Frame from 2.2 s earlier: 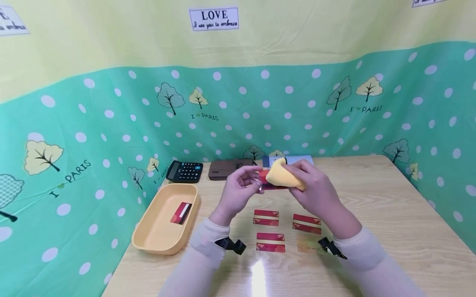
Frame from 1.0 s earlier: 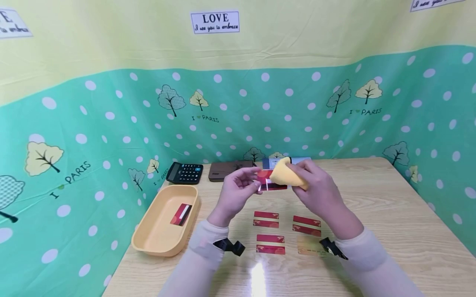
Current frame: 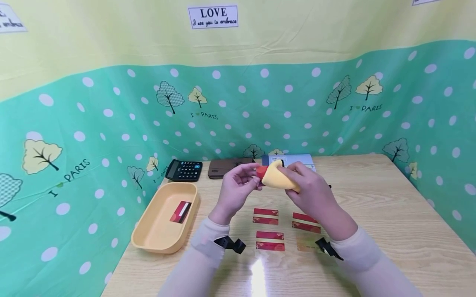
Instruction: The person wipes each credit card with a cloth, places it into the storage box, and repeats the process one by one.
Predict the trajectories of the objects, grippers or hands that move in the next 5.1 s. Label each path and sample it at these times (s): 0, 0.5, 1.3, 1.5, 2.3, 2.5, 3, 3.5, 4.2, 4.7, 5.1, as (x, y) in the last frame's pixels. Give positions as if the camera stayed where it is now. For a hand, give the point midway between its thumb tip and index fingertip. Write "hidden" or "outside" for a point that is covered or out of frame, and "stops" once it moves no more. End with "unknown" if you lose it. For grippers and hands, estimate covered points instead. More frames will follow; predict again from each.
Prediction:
yellow cloth: (278, 176) (294, 167) (332, 148) (338, 147) (350, 145) (354, 145) (357, 146) (355, 146) (356, 146) (361, 145) (364, 145)
red credit card: (261, 173) (266, 171) (256, 163) (246, 164) (176, 185) (168, 194) (169, 203) (173, 208) (170, 216) stops
left hand: (257, 174) (251, 170) (240, 170) (231, 170) (162, 191) (155, 198) (156, 207) (158, 210) (161, 210) (169, 201) (179, 196)
right hand: (280, 180) (298, 167) (334, 148) (339, 146) (352, 143) (355, 144) (357, 145) (355, 145) (356, 145) (362, 143) (364, 142)

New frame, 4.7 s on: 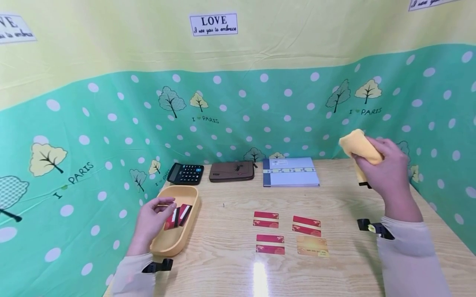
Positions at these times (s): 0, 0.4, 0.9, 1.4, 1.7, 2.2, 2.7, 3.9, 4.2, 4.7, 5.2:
yellow cloth: (359, 148) (362, 147) (363, 147) (365, 148) (363, 148) (362, 148) (362, 148) (360, 149) (359, 149) (348, 149) (332, 152)
red credit card: (266, 219) (266, 219) (266, 219) (266, 219) (266, 219) (266, 219) (266, 219) (263, 213) (260, 199) (257, 172) (258, 173)
left hand: (170, 203) (181, 198) (205, 195) (245, 192) (255, 196) (259, 210) (260, 218) (253, 213) (250, 196) (244, 172) (243, 172)
right hand: (360, 146) (362, 145) (363, 146) (366, 145) (364, 146) (363, 146) (362, 146) (360, 147) (360, 147) (348, 149) (331, 152)

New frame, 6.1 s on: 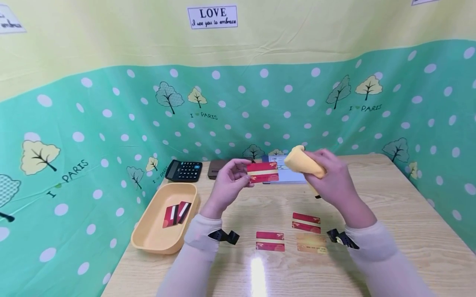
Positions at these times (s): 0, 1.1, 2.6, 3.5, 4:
yellow cloth: (303, 162) (283, 175) (307, 161) (317, 156) (314, 157)
left hand: (247, 170) (259, 175) (249, 169) (244, 166) (246, 166)
right hand: (303, 163) (283, 176) (309, 161) (317, 157) (315, 158)

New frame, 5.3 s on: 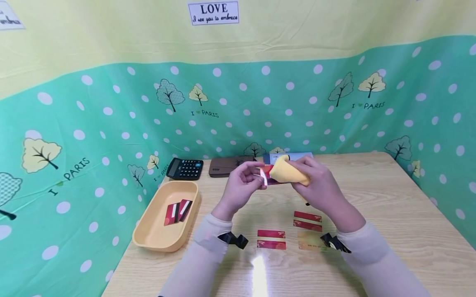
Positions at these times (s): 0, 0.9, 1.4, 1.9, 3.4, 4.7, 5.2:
yellow cloth: (286, 172) (281, 175) (282, 174) (293, 168) (341, 148) (358, 146) (359, 145)
red credit card: (268, 176) (267, 166) (265, 174) (268, 170) (247, 169) (180, 183) (173, 197)
left hand: (261, 173) (257, 169) (262, 173) (255, 168) (231, 173) (165, 190) (156, 203)
right hand: (287, 173) (281, 179) (283, 176) (294, 169) (342, 147) (357, 144) (359, 144)

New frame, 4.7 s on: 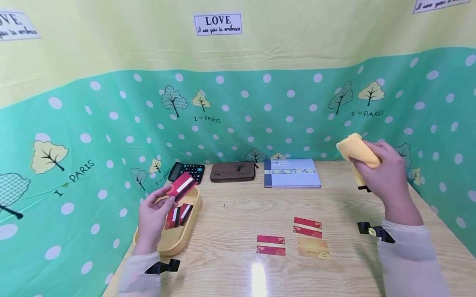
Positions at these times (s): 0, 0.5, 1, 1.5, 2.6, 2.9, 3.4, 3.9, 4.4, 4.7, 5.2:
yellow cloth: (357, 152) (358, 151) (357, 152) (356, 152) (366, 150) (369, 150) stops
red credit card: (181, 186) (175, 201) (171, 206) (173, 210) (175, 216) stops
left hand: (167, 193) (157, 206) (157, 210) (161, 211) (200, 199) (229, 206) (262, 235) (264, 245) stops
right hand: (356, 150) (358, 150) (356, 150) (356, 151) (366, 149) (370, 149) stops

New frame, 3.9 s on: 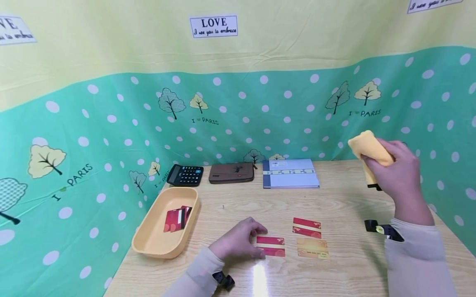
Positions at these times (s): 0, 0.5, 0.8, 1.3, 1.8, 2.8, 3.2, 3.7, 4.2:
yellow cloth: (369, 149) (368, 150) (367, 150) (367, 150) (367, 151) (366, 151) (366, 150) (364, 149) (356, 151)
red credit card: (271, 246) (271, 246) (271, 245) (271, 245) (271, 244) (268, 241) (264, 231) (260, 212) (252, 182)
left hand: (263, 246) (261, 247) (261, 247) (260, 246) (259, 246) (257, 240) (254, 228) (247, 210) (239, 181)
right hand: (370, 148) (369, 148) (368, 148) (368, 148) (367, 149) (367, 149) (367, 148) (364, 148) (356, 149)

